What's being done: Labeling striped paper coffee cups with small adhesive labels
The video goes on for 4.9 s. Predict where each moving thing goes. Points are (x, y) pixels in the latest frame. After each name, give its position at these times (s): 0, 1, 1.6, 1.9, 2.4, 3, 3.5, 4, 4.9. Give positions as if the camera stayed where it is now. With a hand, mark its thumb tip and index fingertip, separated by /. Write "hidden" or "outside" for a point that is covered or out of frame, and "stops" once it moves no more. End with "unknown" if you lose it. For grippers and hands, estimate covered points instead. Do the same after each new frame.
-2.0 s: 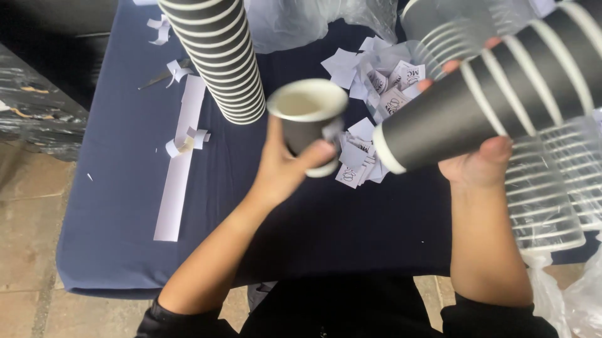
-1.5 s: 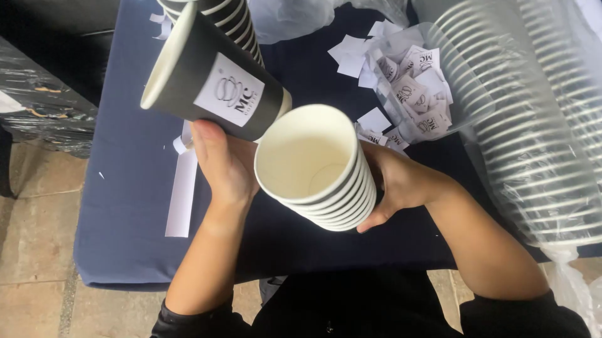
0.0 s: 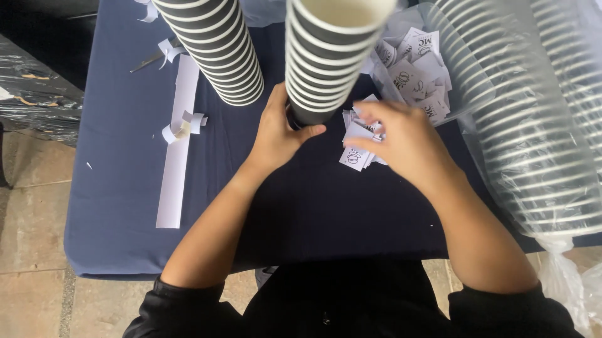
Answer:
black paper cup: (340, 14) (318, 17) stops
white MC logo label: (356, 157) (358, 158) (345, 135) (351, 125) (333, 112) stops
left hand: (326, 126)/(301, 75) (342, 160)/(339, 154) (341, 148)/(327, 128) (354, 146)/(350, 128) (342, 133)/(341, 126) (340, 138)/(341, 131) (339, 136)/(340, 132) stops
right hand: (348, 144)/(356, 107) (366, 119)/(356, 113) (344, 169)/(334, 126) (361, 126)/(354, 128) (342, 136)/(340, 128) stops

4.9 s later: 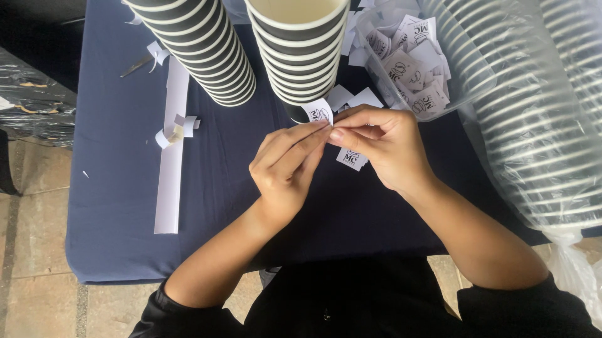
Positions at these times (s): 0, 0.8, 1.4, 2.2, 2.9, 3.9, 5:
stack of black paper cups: (300, 54) (300, 54) (300, 54) (300, 54) (300, 54) (314, 37) (314, 51)
black paper cup: (298, 113) (298, 113) (298, 113) hidden hidden (311, 118) (322, 119)
white MC logo label: (319, 113) (319, 114) (329, 125) (301, 125) (309, 121) (362, 102) (335, 120)
left hand: (327, 133)/(330, 131) (329, 135)/(330, 132) (331, 132)/(327, 130) (292, 129)/(294, 138) (292, 128)/(295, 132) (327, 118)/(314, 85) (309, 108)/(320, 81)
right hand: (332, 134)/(332, 130) (334, 137)/(334, 132) (345, 129)/(344, 122) (363, 46)/(353, 39) (305, 146)/(333, 129) (364, 109)/(370, 98) (343, 119)/(354, 121)

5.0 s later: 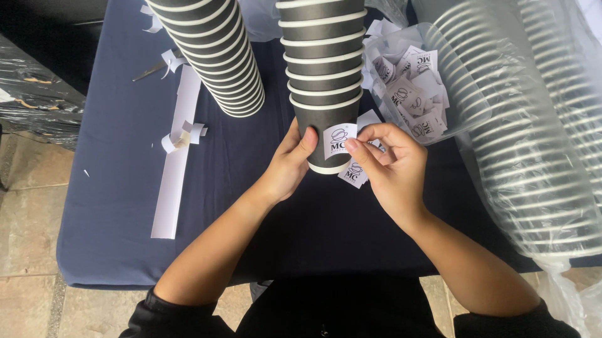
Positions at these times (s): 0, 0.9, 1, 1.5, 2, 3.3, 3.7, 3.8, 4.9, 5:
stack of black paper cups: (324, 75) (337, 86) (331, 85) (334, 86) (335, 90) (505, 111) (354, 120) (329, 135) (293, 183) (303, 189)
black paper cup: hidden hidden hidden hidden hidden hidden (371, 66) (335, 102) (287, 183) (299, 198)
black paper cup: (326, 139) (340, 152) (338, 151) (339, 155) (344, 157) (363, 189) (196, 81) (187, 85) (186, 127) (216, 113)
white MC logo label: (340, 141) (351, 155) (347, 152) (345, 156) (351, 159) (366, 215) (216, 89) (205, 97) (244, 169) (265, 175)
left hand: (315, 128)/(326, 103) (325, 146)/(338, 117) (318, 139)/(337, 115) (319, 146)/(333, 113) (327, 151)/(334, 111) (361, 237)/(369, 169) (232, 129)/(198, 93) (217, 136)/(177, 92) (244, 205)/(179, 105) (252, 205)/(183, 101)
right hand: (347, 141)/(357, 143) (342, 147)/(379, 137) (333, 162)/(380, 135) (348, 160)/(377, 138) (371, 139)/(378, 133) (469, 159)/(478, 74) (340, 196)/(341, 122) (324, 210)/(317, 140) (293, 230)/(294, 148) (290, 229)/(298, 141)

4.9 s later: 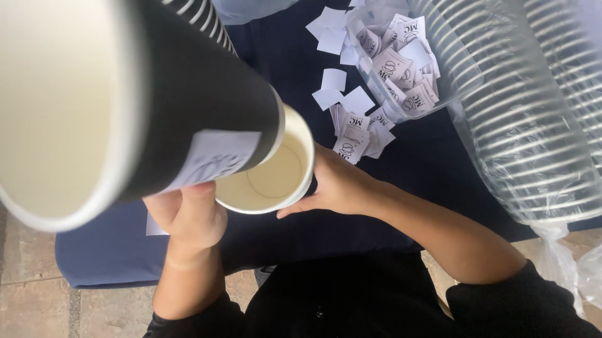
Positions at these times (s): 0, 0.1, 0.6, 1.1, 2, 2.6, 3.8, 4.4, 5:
stack of black paper cups: (277, 169) (288, 175) (251, 71) (213, 58) (199, 72) (211, 68) (236, 35) stops
black paper cup: (270, 169) (284, 184) (241, 21) (198, 11) (197, 19) (196, 24) outside stops
black paper cup: (141, 117) (172, 100) hidden hidden hidden hidden hidden hidden hidden
white MC logo label: (214, 158) (237, 162) hidden hidden hidden hidden hidden hidden hidden
white MC logo label: (350, 147) (350, 147) (350, 147) (350, 147) (350, 147) (350, 147) (335, 150) (317, 119) (320, 117)
white backing paper square: (333, 80) (333, 80) (320, 68) (312, 61) hidden hidden hidden hidden hidden
left hand: (217, 196)/(136, 96) (225, 195)/(138, 90) (308, 121)/(238, 54) (287, 104)/(228, 60) (289, 105)/(229, 63) (287, 105)/(232, 66) (305, 131)/(301, 129) (315, 133)/(315, 130) (325, 138)/(326, 133)
right hand: (283, 217)/(277, 132) (279, 216)/(280, 125) (332, 117)/(322, 68) (338, 74)/(313, 65) (313, 72)/(314, 60) (363, 109)/(359, 113) (341, 156)/(336, 153) (330, 134)/(328, 127) (333, 137)/(333, 131)

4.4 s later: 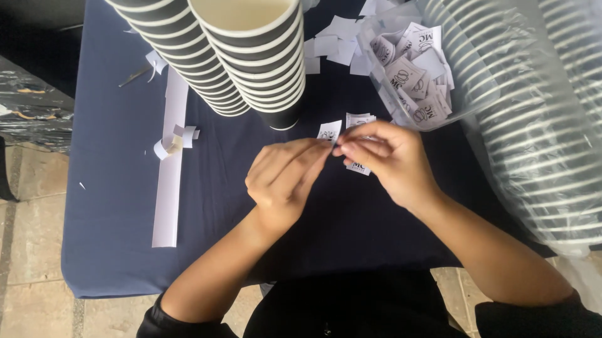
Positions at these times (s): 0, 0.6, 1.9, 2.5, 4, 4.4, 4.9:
stack of black paper cups: (261, 61) (261, 61) (261, 61) (261, 61) (261, 57) (258, 72) (247, 92)
black paper cup: (245, 17) (245, 17) (245, 17) (245, 17) (252, 12) (210, 11) (136, 8)
white MC logo label: (329, 133) (332, 131) (330, 132) (334, 143) (368, 123) (378, 119) (362, 126)
left hand: (329, 151)/(329, 148) (339, 156)/(341, 152) (342, 156)/(344, 155) (344, 162)/(348, 165) (307, 113)/(243, 86) (316, 157)/(293, 97) (310, 193)/(305, 127)
right hand: (343, 149)/(341, 142) (346, 152)/(345, 146) (347, 158)/(345, 151) (355, 161)/(353, 158) (370, 119)/(381, 116) (372, 116)/(392, 115) (356, 135)/(387, 75)

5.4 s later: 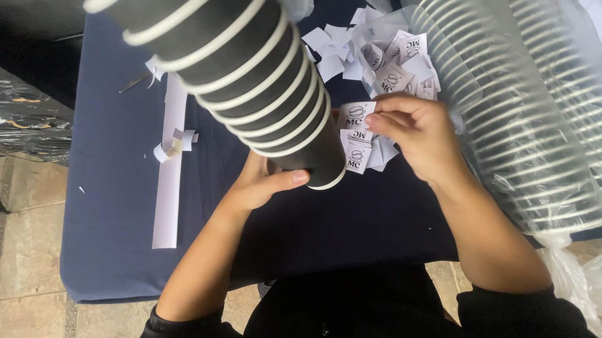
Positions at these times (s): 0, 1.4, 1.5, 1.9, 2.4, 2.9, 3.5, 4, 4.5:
stack of black paper cups: (249, 84) (319, 85) (321, 85) (326, 85) (312, 85) stops
white MC logo label: (356, 115) (334, 143) (333, 143) (341, 154) (337, 144) (340, 145) (339, 146) (338, 148) (336, 150)
left hand: (305, 176)/(294, 115) (311, 137)/(324, 111) (314, 139)/(324, 110) (320, 144)/(327, 110) (313, 138)/(319, 106) (316, 138)/(313, 104) (316, 137)/(310, 99) stops
right hand: (367, 123)/(367, 113) (346, 140)/(349, 138) (346, 141)/(349, 138) (334, 146)/(359, 146) (351, 142)/(354, 138) (352, 141)/(355, 141) (352, 142)/(355, 142) (351, 145)/(355, 146) (350, 149)/(354, 151)

